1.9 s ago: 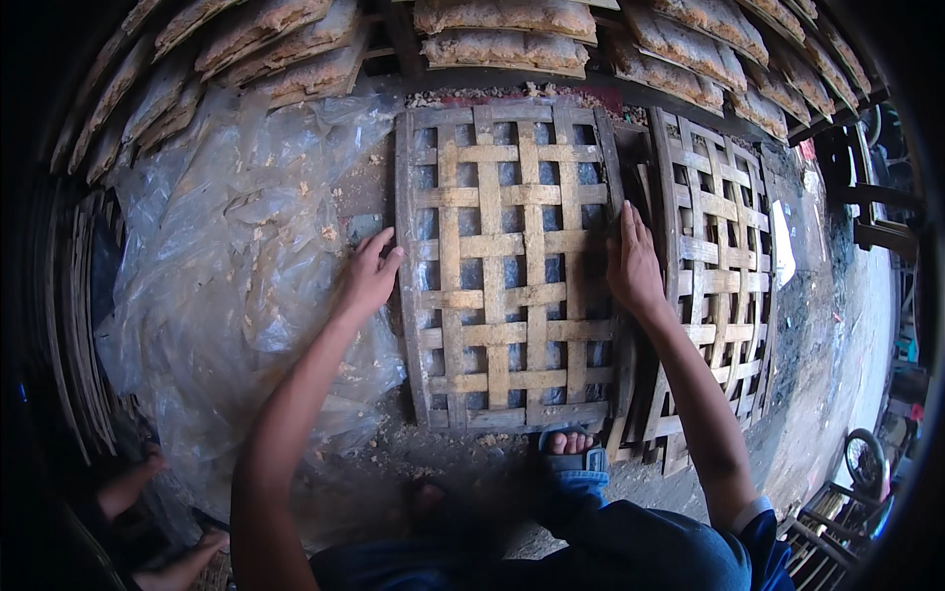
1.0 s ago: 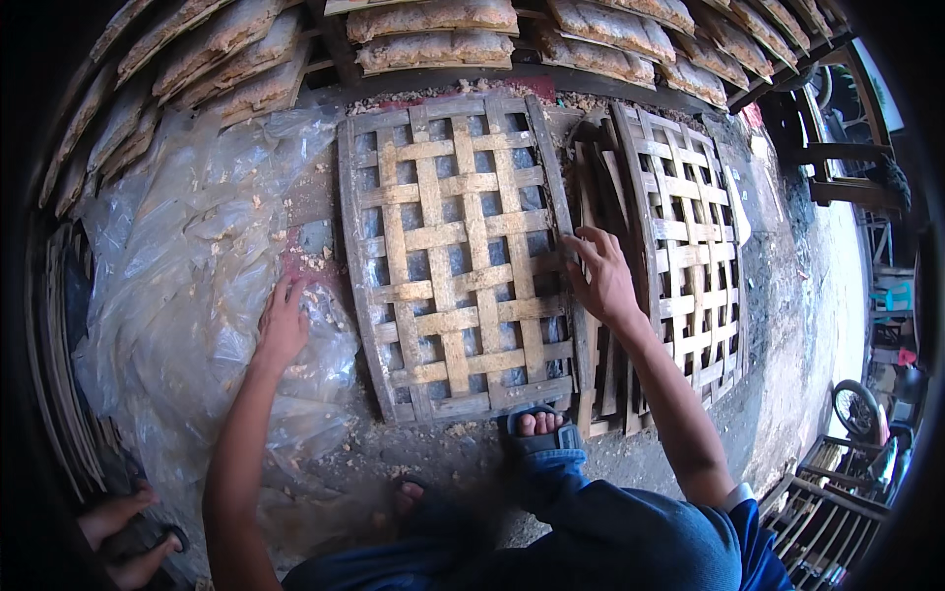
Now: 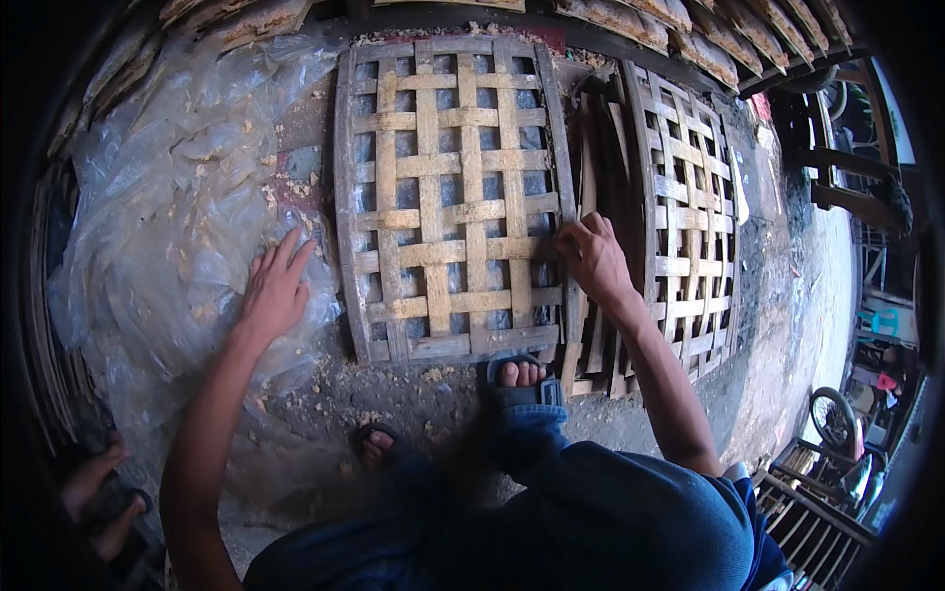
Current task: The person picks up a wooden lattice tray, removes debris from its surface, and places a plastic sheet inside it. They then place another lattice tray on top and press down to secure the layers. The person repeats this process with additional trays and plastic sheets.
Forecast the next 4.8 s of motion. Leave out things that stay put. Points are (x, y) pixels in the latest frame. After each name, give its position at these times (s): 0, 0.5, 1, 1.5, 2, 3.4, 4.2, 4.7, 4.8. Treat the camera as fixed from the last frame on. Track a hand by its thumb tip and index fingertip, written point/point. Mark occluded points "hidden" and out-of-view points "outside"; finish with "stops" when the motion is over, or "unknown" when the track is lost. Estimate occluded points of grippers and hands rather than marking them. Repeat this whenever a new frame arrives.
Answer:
left hand: (299, 285)/(306, 241) (298, 289)/(306, 246) (299, 289)/(312, 247) (302, 289)/(315, 248) (306, 287)/(315, 250) (354, 283)/(347, 279) stops
right hand: (564, 245)/(566, 237) (679, 215)/(686, 204) (557, 264)/(558, 234) (559, 260)/(558, 241) (561, 259)/(564, 253) (382, 306)/(372, 277) (380, 306)/(372, 281) (379, 312)/(374, 290) (378, 313)/(374, 292)

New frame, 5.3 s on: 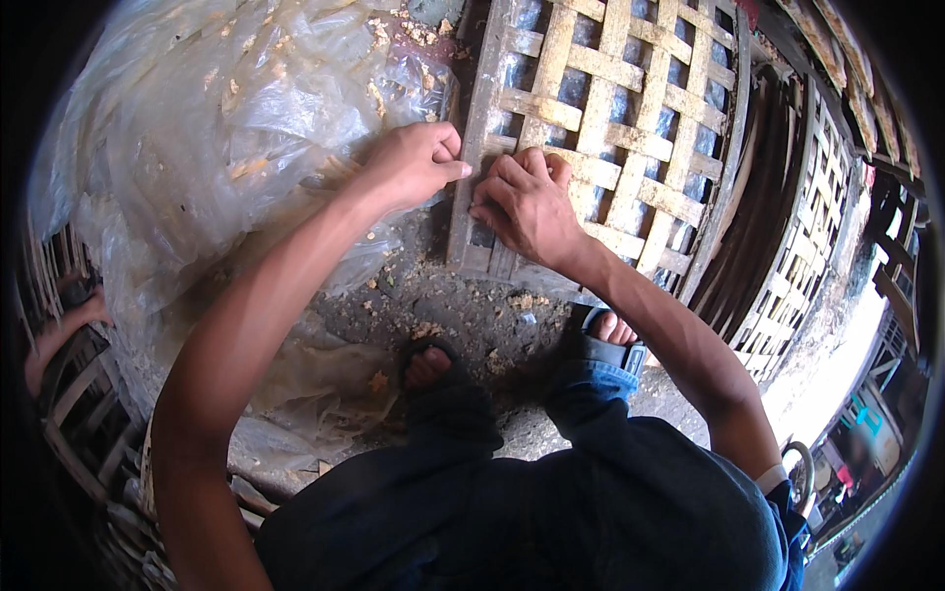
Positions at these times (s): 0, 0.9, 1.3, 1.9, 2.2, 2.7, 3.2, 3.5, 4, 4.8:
left hand: (462, 170)/(450, 163) (460, 190)/(470, 169) (507, 222)/(512, 203) (504, 213)/(496, 204) (504, 214)/(496, 204) (493, 201)/(489, 192) (418, 108)/(408, 69) (456, 146)/(452, 89) (458, 149)/(453, 90) (467, 85)/(485, 49)
right hand: (478, 214)/(482, 198) (508, 343)/(490, 328) (527, 327)/(521, 310) (600, 296)/(608, 279) (601, 296)/(602, 276) (606, 296)/(602, 271) (687, 169)/(699, 150) (707, 135)/(714, 116) (710, 130)/(711, 127) (873, 292)/(869, 276)

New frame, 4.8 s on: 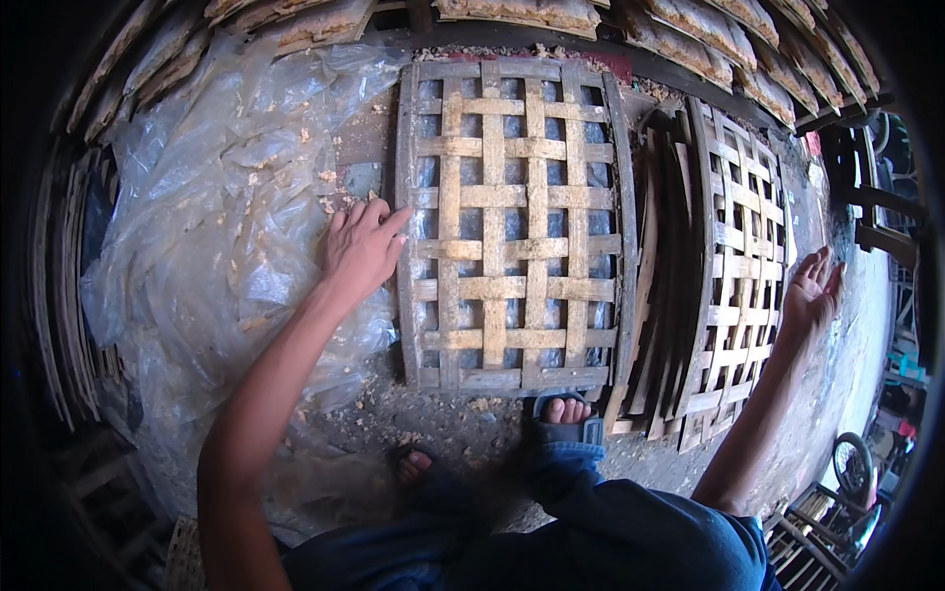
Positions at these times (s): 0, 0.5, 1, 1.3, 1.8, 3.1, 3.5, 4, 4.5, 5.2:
left hand: (396, 241)/(404, 208) (398, 261)/(390, 207) (403, 267)/(398, 209) (409, 266)/(401, 210) (405, 267)/(400, 210) (404, 305)/(393, 278) (405, 307)/(394, 281) (407, 305)/(396, 282) (407, 306)/(396, 285) (394, 300)/(390, 262)
right hand: (828, 262)/(822, 249) (490, 232)/(494, 214) (422, 241)/(417, 216) (421, 238)/(418, 218) (419, 263)/(422, 252) (424, 291)/(421, 265) (424, 285)/(421, 267) (423, 283)/(419, 258) (420, 286)/(420, 276) (551, 277)/(564, 264)

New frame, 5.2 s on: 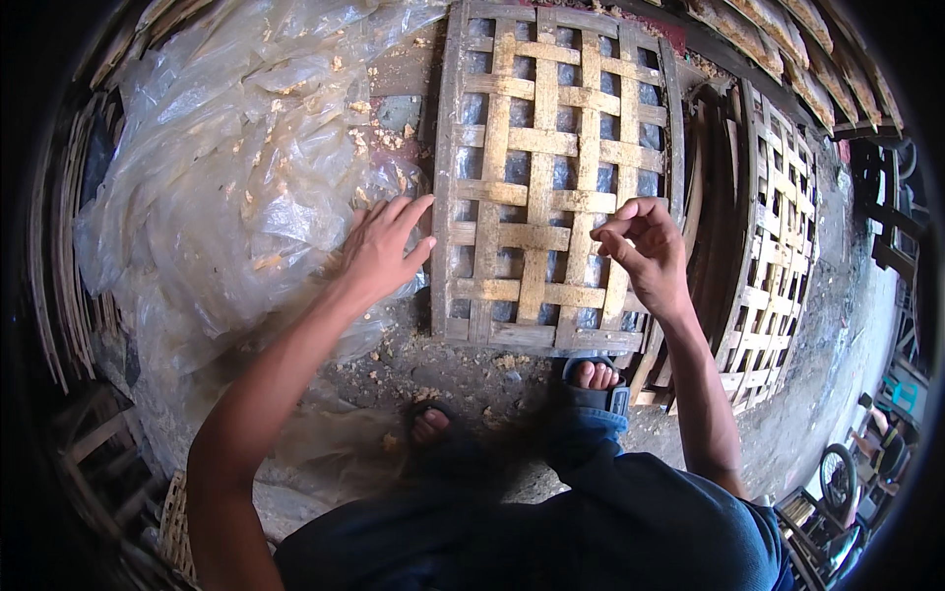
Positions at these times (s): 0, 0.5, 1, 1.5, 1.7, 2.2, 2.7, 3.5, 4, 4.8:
left hand: (430, 242)/(428, 202) (427, 246)/(441, 202) (420, 262)/(432, 204) (423, 263)/(431, 205) (425, 261)/(433, 204) (425, 264)/(432, 209) (430, 263)/(434, 209) (432, 269)/(437, 217) stops
right hand: (609, 234)/(622, 222) (760, 251)/(775, 240) (660, 265)/(663, 249) (676, 257)/(682, 254) (723, 193)/(734, 175) (656, 168)/(658, 149) (667, 141)/(669, 141) (603, 63)/(611, 55) (545, 50)/(565, 16) (478, 70)/(502, 10)

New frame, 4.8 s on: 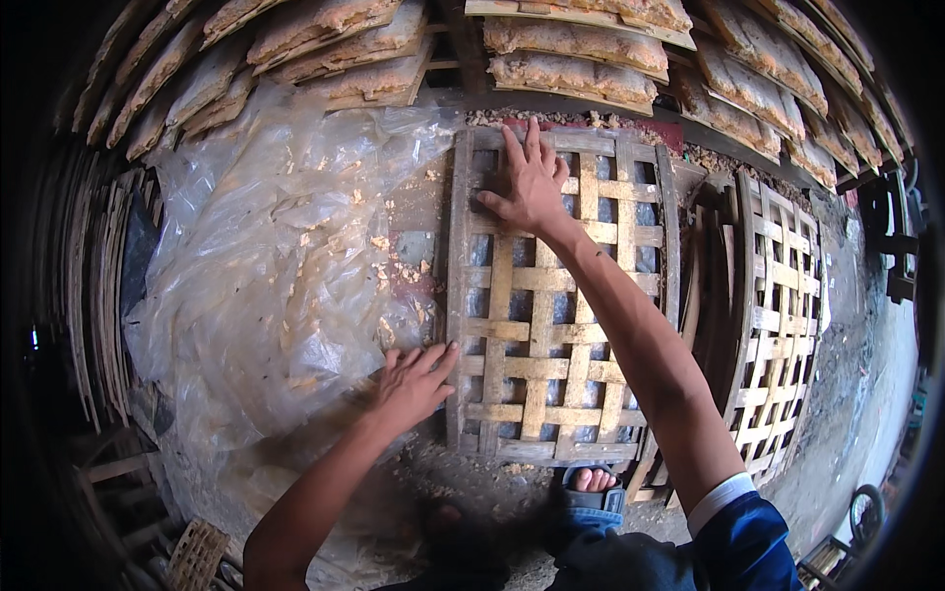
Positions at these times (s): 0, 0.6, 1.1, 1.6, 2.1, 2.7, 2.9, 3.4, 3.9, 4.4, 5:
right hand: (486, 199)/(505, 134) (478, 209)/(489, 144) (473, 213)/(487, 150) (475, 260)/(487, 203) (474, 246)/(489, 215) (479, 282)/(482, 220) (468, 282)/(492, 205) (476, 283)/(497, 211) (656, 305)/(668, 295) (661, 274)/(672, 243) (659, 233)/(669, 185)

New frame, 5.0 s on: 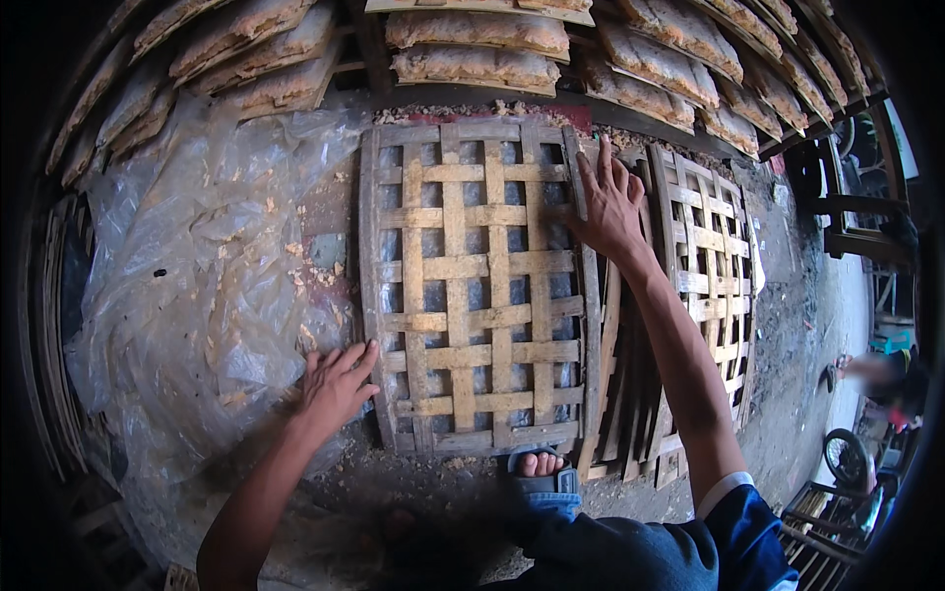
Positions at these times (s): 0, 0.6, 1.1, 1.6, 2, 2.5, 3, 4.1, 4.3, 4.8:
clear crumpled plastic sheet: (213, 298) (213, 298) (213, 298) (213, 298) (213, 298) (213, 298) (213, 298) (214, 328) (195, 321) (203, 349)
left hand: (375, 392)/(373, 345) (375, 392)/(373, 344) (373, 393)/(372, 346) (375, 393)/(375, 345) (372, 391)/(370, 344) (372, 384)/(369, 336) (347, 367)/(347, 332) (149, 301)/(147, 255) (103, 292)/(99, 240) (84, 329)/(106, 280)
right hand: (572, 213)/(579, 165) (576, 211)/(582, 188) (564, 187)/(575, 152) (576, 194)/(578, 137) (543, 280)/(546, 238) (727, 224)/(729, 212) (722, 255)/(704, 242) (546, 377)/(540, 347) (528, 363)/(519, 327) (338, 347)/(333, 249)

